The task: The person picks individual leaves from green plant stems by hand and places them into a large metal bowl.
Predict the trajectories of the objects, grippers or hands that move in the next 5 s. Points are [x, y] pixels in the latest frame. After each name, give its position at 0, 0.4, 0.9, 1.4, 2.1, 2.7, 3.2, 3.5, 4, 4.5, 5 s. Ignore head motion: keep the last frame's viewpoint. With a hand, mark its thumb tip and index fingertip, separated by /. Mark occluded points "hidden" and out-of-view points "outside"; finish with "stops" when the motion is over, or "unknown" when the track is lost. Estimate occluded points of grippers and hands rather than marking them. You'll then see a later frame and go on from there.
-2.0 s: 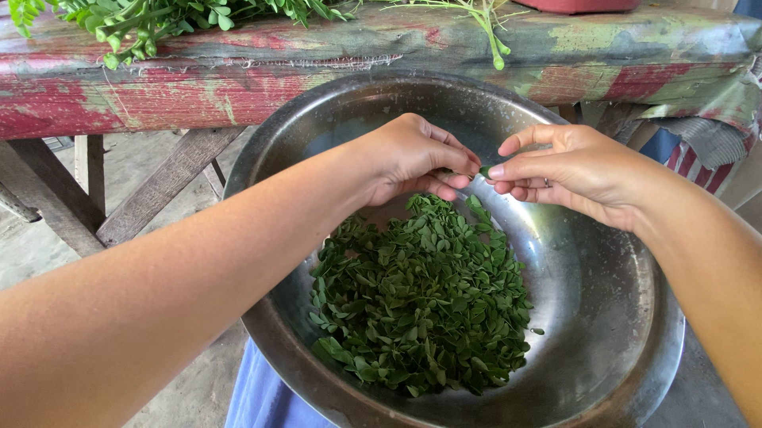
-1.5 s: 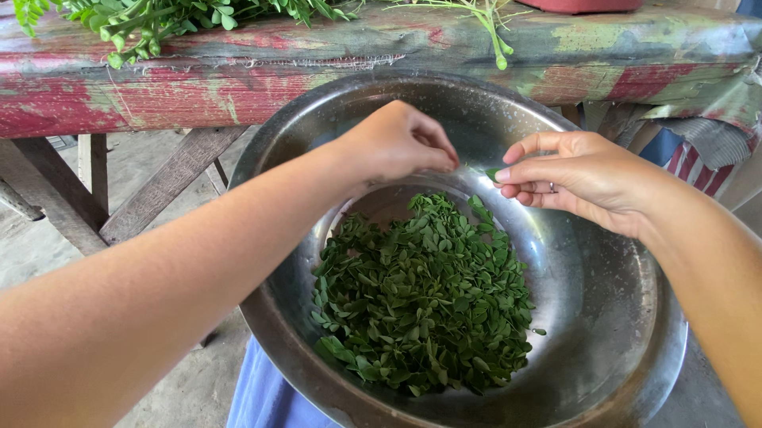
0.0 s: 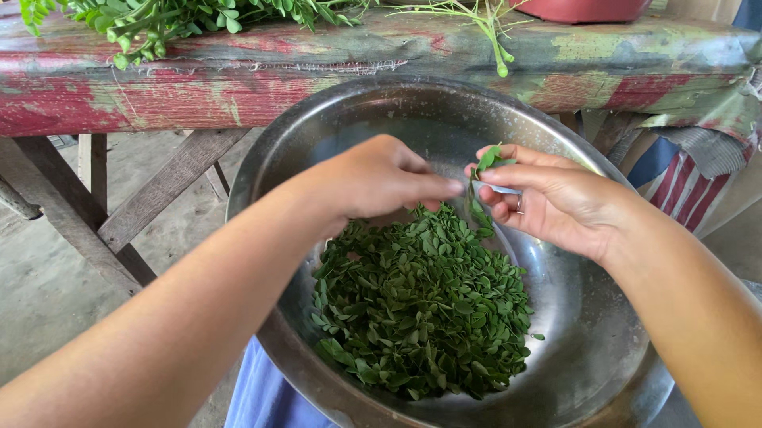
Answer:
small green leafy sprig: [486, 162] [492, 163] [483, 167] [478, 198] [509, 199] [495, 198] [406, 150] [341, 121] hidden hidden hidden
small green leafy sprig: hidden hidden hidden hidden hidden hidden hidden hidden hidden [407, 195] [438, 175]
left hand: [451, 192]/[432, 204] [456, 180]/[448, 192] [454, 169]/[445, 180] [456, 170]/[448, 175] [431, 172]/[429, 177] [444, 179]/[440, 178] [379, 145]/[379, 149] [314, 129]/[312, 133] [204, 128]/[188, 107] [402, 173]/[404, 173] [386, 165]/[387, 167]
right hand: [489, 174]/[480, 159] [499, 172]/[498, 165] [498, 175]/[490, 167] [476, 170]/[459, 166] [493, 176]/[483, 179] [491, 182]/[483, 189] [486, 215]/[475, 221] [416, 225]/[415, 223] [364, 235]/[366, 229] [417, 184]/[411, 184] [461, 177]/[455, 186]

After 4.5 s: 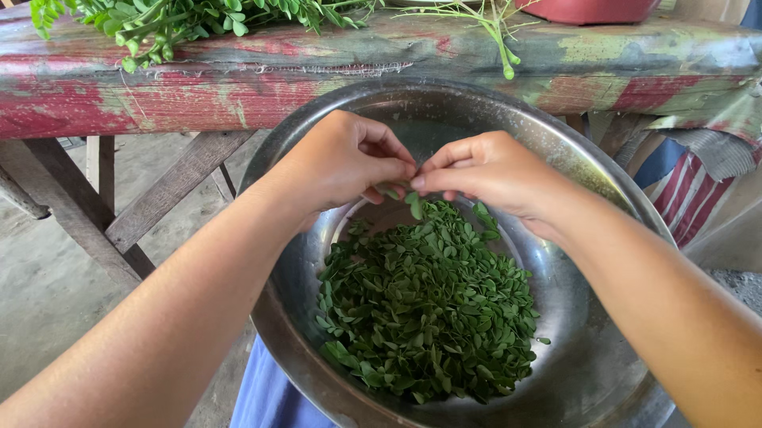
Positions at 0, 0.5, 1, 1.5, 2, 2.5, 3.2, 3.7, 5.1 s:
small green leafy sprig: [412, 199] [443, 178] [460, 182] hidden hidden hidden hidden hidden hidden
small green leafy sprig: hidden hidden hidden hidden [394, 315] [436, 264] hidden hidden hidden
small green leafy sprig: hidden hidden hidden hidden hidden hidden hidden [422, 235] [439, 204]
left hand: [407, 177]/[409, 176] [391, 168]/[392, 170] [410, 152]/[404, 154] [200, 113]/[202, 87] [349, 168]/[350, 167] [409, 250]/[409, 234] [385, 189]/[385, 191] [400, 215]/[392, 219] [428, 194]/[427, 196]
right hand: [422, 187]/[416, 187] [466, 181]/[460, 189] [469, 188]/[462, 199] [434, 291]/[435, 288] [391, 304]/[389, 307] [436, 254]/[416, 232] [345, 325]/[345, 317] [420, 216]/[410, 223] [453, 211]/[457, 145]

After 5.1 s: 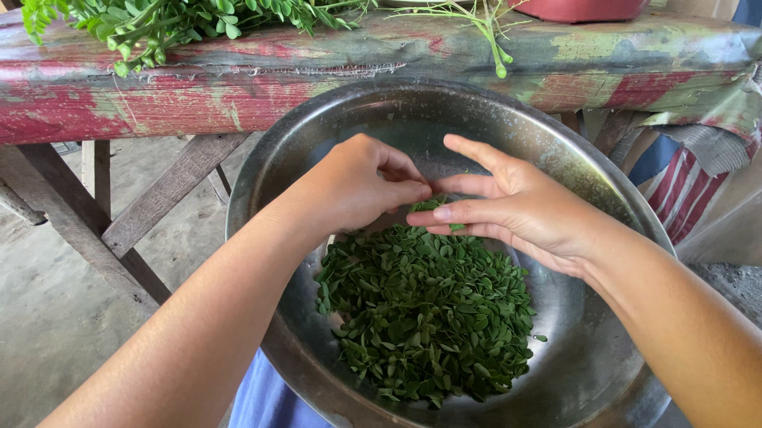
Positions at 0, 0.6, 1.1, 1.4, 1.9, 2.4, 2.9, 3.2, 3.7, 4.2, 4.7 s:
small green leafy sprig: hidden hidden hidden hidden hidden hidden hidden hidden hidden [421, 228] [434, 199]
left hand: [423, 192]/[422, 194] [415, 198]/[412, 206] [413, 192]/[407, 199] [402, 190]/[398, 197] [417, 170]/[416, 179] [396, 187]/[392, 194] [386, 189]/[391, 179] [389, 201]/[392, 200] [392, 212]/[391, 216] [416, 198]/[402, 220] [418, 195]/[417, 202]
right hand: [447, 209]/[451, 143] [445, 206]/[434, 201] [437, 203]/[430, 213] [446, 197]/[446, 211] [451, 196]/[452, 210] [475, 183]/[478, 198] [656, 153]/[677, 100] [442, 301]/[426, 286] [414, 356]/[410, 352] [455, 229]/[454, 234] [480, 192]/[460, 182]

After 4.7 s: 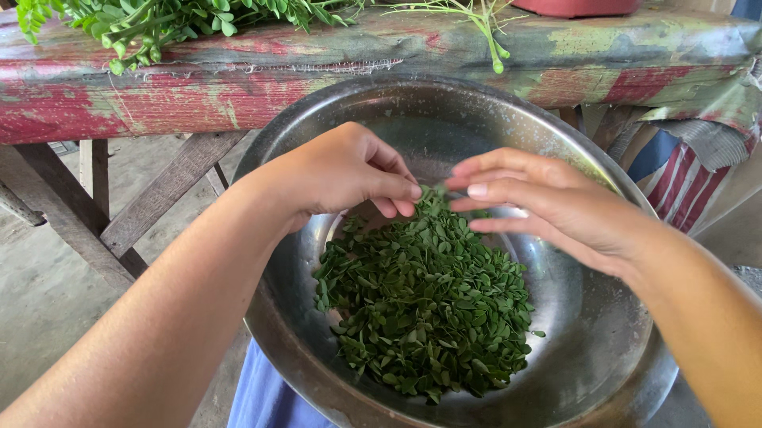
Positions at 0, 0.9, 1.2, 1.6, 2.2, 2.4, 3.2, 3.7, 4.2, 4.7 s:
small green leafy sprig: [430, 196] [425, 196] [405, 192] [430, 205] hidden hidden hidden hidden hidden hidden
small green leafy sprig: hidden hidden hidden hidden hidden hidden hidden hidden [444, 191] [430, 175]
left hand: [413, 191]/[413, 199] [408, 192]/[406, 203] [390, 186]/[387, 199] [411, 197]/[407, 210] [365, 211]/[376, 197] [370, 221]/[384, 200] [367, 222]/[382, 210] [366, 209]/[379, 204] [399, 196]/[403, 201] [414, 171]/[411, 182]
right hand: [476, 188]/[456, 178] [483, 184]/[471, 189] [467, 222]/[456, 206] [441, 200]/[436, 208] [664, 119]/[686, 84] [565, 171]/[564, 150] [489, 278]/[491, 273] [458, 241]/[461, 236] [468, 173]/[461, 170] [468, 160]/[457, 161]

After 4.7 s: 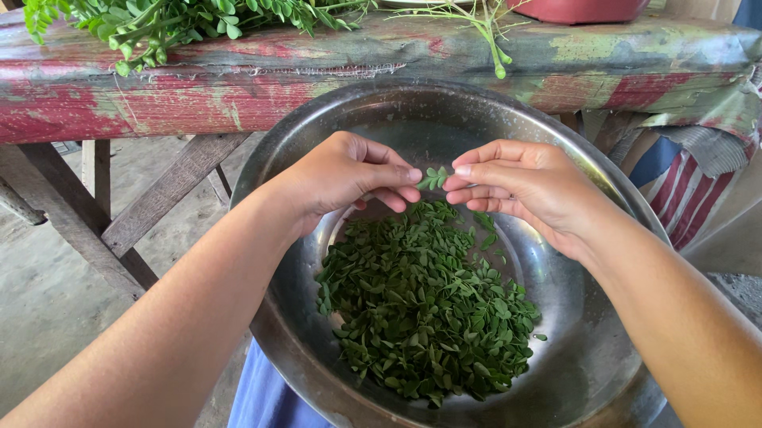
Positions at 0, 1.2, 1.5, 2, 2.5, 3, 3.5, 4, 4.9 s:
small green leafy sprig: [433, 180] [419, 189] [410, 194] hidden hidden hidden hidden hidden hidden
small green leafy sprig: hidden hidden hidden hidden [436, 259] [447, 235] [461, 194] [457, 206] [474, 186]
left hand: [417, 175]/[414, 187] [407, 190]/[406, 199] [399, 198]/[400, 205] [411, 310]/[403, 298] [438, 244]/[433, 247] [442, 220]/[441, 229] [445, 199]/[447, 209] [441, 209]/[439, 225] [438, 191]/[443, 193]
right hand: [471, 165]/[459, 166] [437, 196]/[432, 192] [451, 180]/[449, 180] [494, 168]/[490, 165] [659, 137]/[664, 111] [464, 219]/[455, 222] [490, 180]/[478, 187] [464, 206]/[452, 209] [475, 197]/[455, 197]

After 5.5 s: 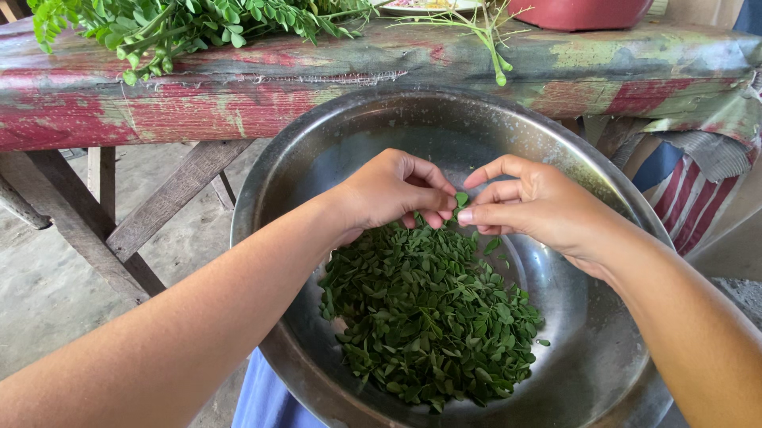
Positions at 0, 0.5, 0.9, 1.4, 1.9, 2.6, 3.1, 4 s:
left hand: [448, 199]/[450, 202] [442, 187]/[444, 194] [451, 187]/[453, 188] [440, 182]/[440, 186] [446, 190]/[447, 196] [411, 191]/[418, 186] [381, 175]/[394, 170] [435, 189]/[437, 193]
right hand: [465, 208]/[469, 186] [470, 198]/[460, 203] [469, 196]/[458, 201] [478, 200]/[468, 207] [463, 197]/[454, 204] [657, 151]/[663, 132] [378, 270]/[393, 258] [453, 186]/[446, 203]

